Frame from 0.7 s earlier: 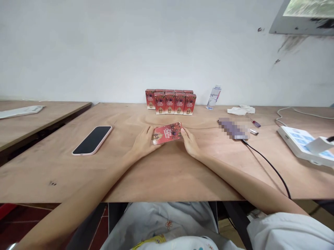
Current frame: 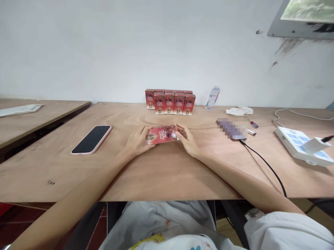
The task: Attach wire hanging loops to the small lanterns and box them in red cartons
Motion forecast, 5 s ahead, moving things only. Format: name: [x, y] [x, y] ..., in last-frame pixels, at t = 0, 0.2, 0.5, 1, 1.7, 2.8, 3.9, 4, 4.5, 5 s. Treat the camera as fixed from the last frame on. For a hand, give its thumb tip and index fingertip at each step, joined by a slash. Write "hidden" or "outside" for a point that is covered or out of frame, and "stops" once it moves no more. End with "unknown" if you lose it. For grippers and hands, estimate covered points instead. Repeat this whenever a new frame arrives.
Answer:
red lantern carton: [162, 135] [161, 134] [160, 133] [159, 131] [160, 132] [171, 143] [158, 129] [155, 125] [147, 126] [158, 135]
small white lantern: hidden hidden hidden hidden hidden hidden [189, 120] [195, 122] [195, 129] [196, 128]
left hand: [155, 141]/[152, 129] [155, 142]/[152, 129] [155, 140]/[151, 128] [154, 139]/[150, 126] [154, 137]/[153, 126] [160, 154]/[167, 157] [153, 138]/[145, 120] [151, 135]/[143, 117] [151, 134]/[140, 113] [164, 146]/[164, 134]
right hand: [176, 133]/[175, 125] [187, 126]/[183, 120] [185, 126]/[184, 120] [185, 126]/[188, 126] [176, 135]/[179, 144] [179, 139]/[183, 140] [201, 110]/[205, 121] [205, 108]/[207, 117] [199, 113]/[200, 112] [164, 149]/[164, 139]

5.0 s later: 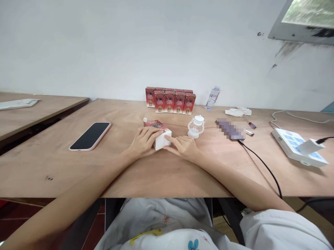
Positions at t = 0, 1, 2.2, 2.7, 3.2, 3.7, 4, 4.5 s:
red lantern carton: [158, 133] [149, 130] [158, 132] [157, 138] [120, 113] [116, 112] [113, 111] [110, 111]
small white lantern: [196, 127] [196, 127] [196, 127] [196, 127] [196, 127] [196, 127] [194, 125] [177, 133]
left hand: [163, 144]/[164, 132] [157, 138]/[159, 130] [156, 138]/[159, 128] [154, 144]/[158, 142] [124, 116]/[126, 113] unknown
right hand: [163, 147]/[164, 137] [168, 145]/[164, 135] [175, 142]/[169, 143] [174, 149]/[171, 151] [175, 138]/[169, 130] [177, 137]/[171, 130] [189, 125]/[194, 113] [178, 129]/[184, 120]

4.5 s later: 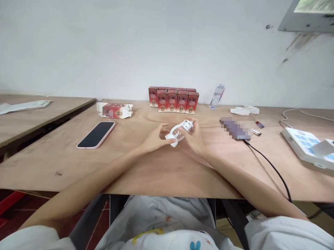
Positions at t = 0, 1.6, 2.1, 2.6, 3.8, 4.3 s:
small white lantern: [178, 133] [165, 137] [142, 121] [142, 118] [156, 133] [151, 128]
left hand: [174, 140]/[170, 127] [160, 126]/[157, 132] [137, 123]/[140, 122] [139, 119]/[136, 119] [159, 133]/[160, 128] [151, 131]/[152, 123]
right hand: [180, 128]/[186, 119] [177, 130]/[181, 135] [181, 124]/[183, 128] [157, 128]/[159, 128] [161, 132]/[161, 134] [164, 128]/[163, 129]

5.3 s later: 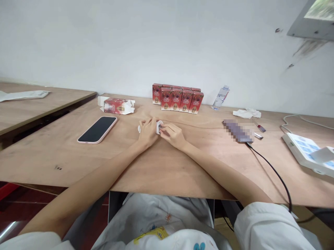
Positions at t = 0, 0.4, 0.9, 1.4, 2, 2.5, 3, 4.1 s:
right hand: [161, 131]/[160, 133] [162, 130]/[161, 133] [167, 125]/[166, 127] [163, 124]/[163, 127] [160, 127]/[160, 129] stops

